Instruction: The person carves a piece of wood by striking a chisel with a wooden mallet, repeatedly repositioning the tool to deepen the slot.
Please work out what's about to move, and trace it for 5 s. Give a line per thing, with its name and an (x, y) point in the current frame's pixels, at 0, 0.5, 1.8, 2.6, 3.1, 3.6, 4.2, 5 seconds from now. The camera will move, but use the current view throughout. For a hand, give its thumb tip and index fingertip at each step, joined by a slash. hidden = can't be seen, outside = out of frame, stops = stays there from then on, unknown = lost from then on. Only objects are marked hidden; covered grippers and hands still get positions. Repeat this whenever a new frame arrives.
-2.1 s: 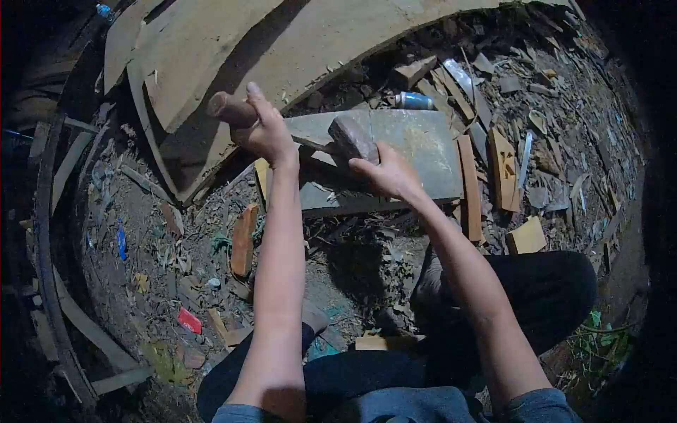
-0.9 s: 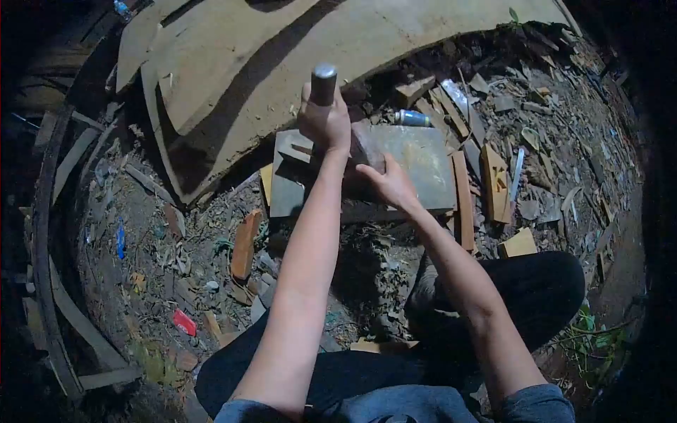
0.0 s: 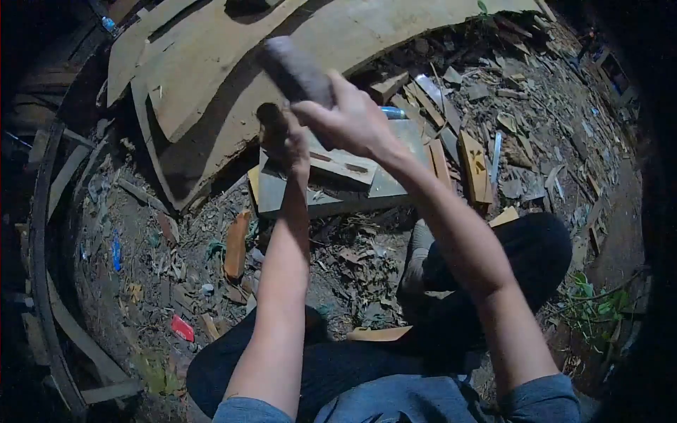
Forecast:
wooden-handled chisel: (277, 129) (250, 148) (279, 113) (243, 145) (265, 119) (291, 99) (276, 110) (255, 127)
dark wooden block mallet: (300, 78) (350, 148) (316, 48) (347, 144) (346, 152) (347, 148) (270, 74) (358, 153)
slotted wood piece: (325, 164) (314, 161) (324, 147) (311, 157) (318, 157) (329, 161) stops
left hand: (290, 104)/(285, 107) (243, 123)/(248, 136) (287, 90)/(278, 96) (231, 116)/(242, 132) (266, 92)/(266, 105) (299, 77)/(300, 97) (298, 96)/(295, 105) (257, 100)/(260, 114)
right hand: (299, 115)/(325, 94) (344, 160)/(357, 156) (307, 72)/(335, 56) (341, 158)/(364, 147) (343, 163)/(359, 158) (344, 160)/(361, 154) (286, 106)/(308, 69) (356, 164)/(363, 161)

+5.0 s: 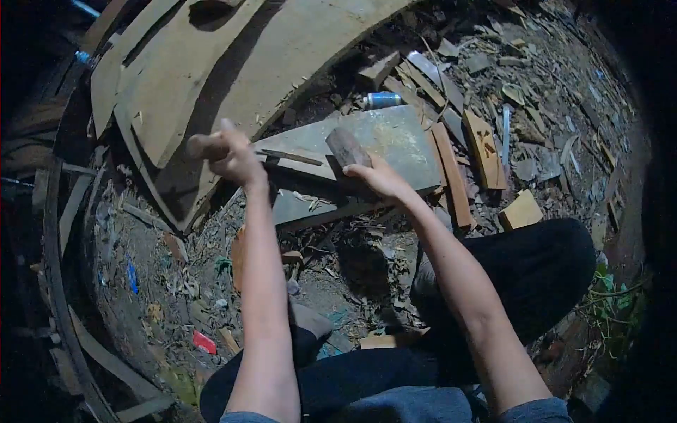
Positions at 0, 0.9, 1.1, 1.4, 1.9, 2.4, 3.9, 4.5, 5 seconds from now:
wooden-handled chisel: (227, 150) (256, 124) (252, 122) (270, 114) (298, 125) (309, 128) (207, 140) (220, 127) (229, 126)
dark wooden block mallet: (350, 154) (339, 157) (338, 157) (340, 157) (272, 76) (314, 67) (336, 173) (336, 172) (199, 74)
slotted wood piece: (312, 168) (313, 160) (311, 159) (292, 167) (292, 167) (292, 167) (289, 168) stops
left hand: (224, 121)/(231, 134) (262, 95)/(267, 112) (259, 93)/(265, 110) (278, 89)/(279, 106) (310, 106)/(297, 107) (318, 119)/(310, 123) (205, 110)/(213, 124) (221, 103)/(222, 116) (237, 104)/(231, 109)
right hand: (347, 168)/(357, 161) (335, 173)/(346, 166) (336, 174)/(348, 166) (336, 173)/(341, 170) (288, 141)/(315, 87) (308, 134)/(343, 86) (343, 193)/(363, 171) (341, 192)/(362, 170) (203, 126)/(241, 72)

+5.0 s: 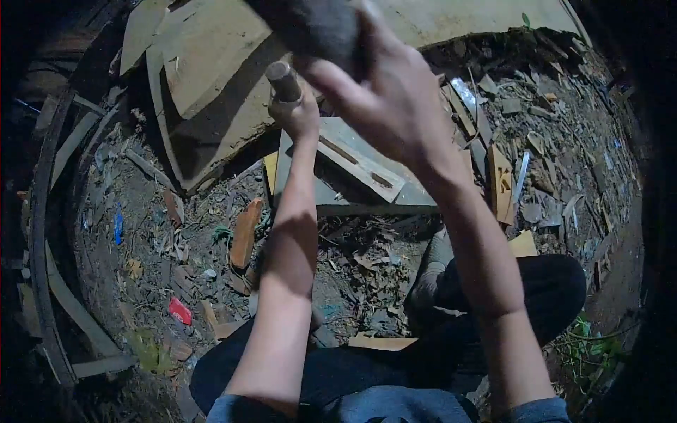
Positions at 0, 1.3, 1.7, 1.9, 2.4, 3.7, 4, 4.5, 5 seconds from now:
wooden-handled chisel: (288, 93) (272, 104) (286, 98) (299, 93) hidden (280, 108) (306, 97) (305, 103) (292, 107)
dark wooden block mallet: (319, 26) (372, 160) (371, 158) (380, 144) (273, 42) (376, 156) (379, 137) (319, 52) (373, 152)
left hand: (304, 74)/(294, 77) (274, 72)/(276, 90) (294, 73)/(296, 87) (313, 71)/(311, 86) (305, 80)/(306, 92) (282, 78)/(285, 92) (316, 69)/(312, 89) (327, 81)/(321, 89) (306, 79)/(301, 95)
right hand: (311, 76)/(353, 44) (371, 176)/(392, 160) (370, 175)/(391, 161) (372, 156)/(388, 148) (291, 98)/(329, 56) (375, 171)/(374, 172) (373, 149)/(377, 147) (331, 104)/(367, 59) (369, 162)/(373, 163)

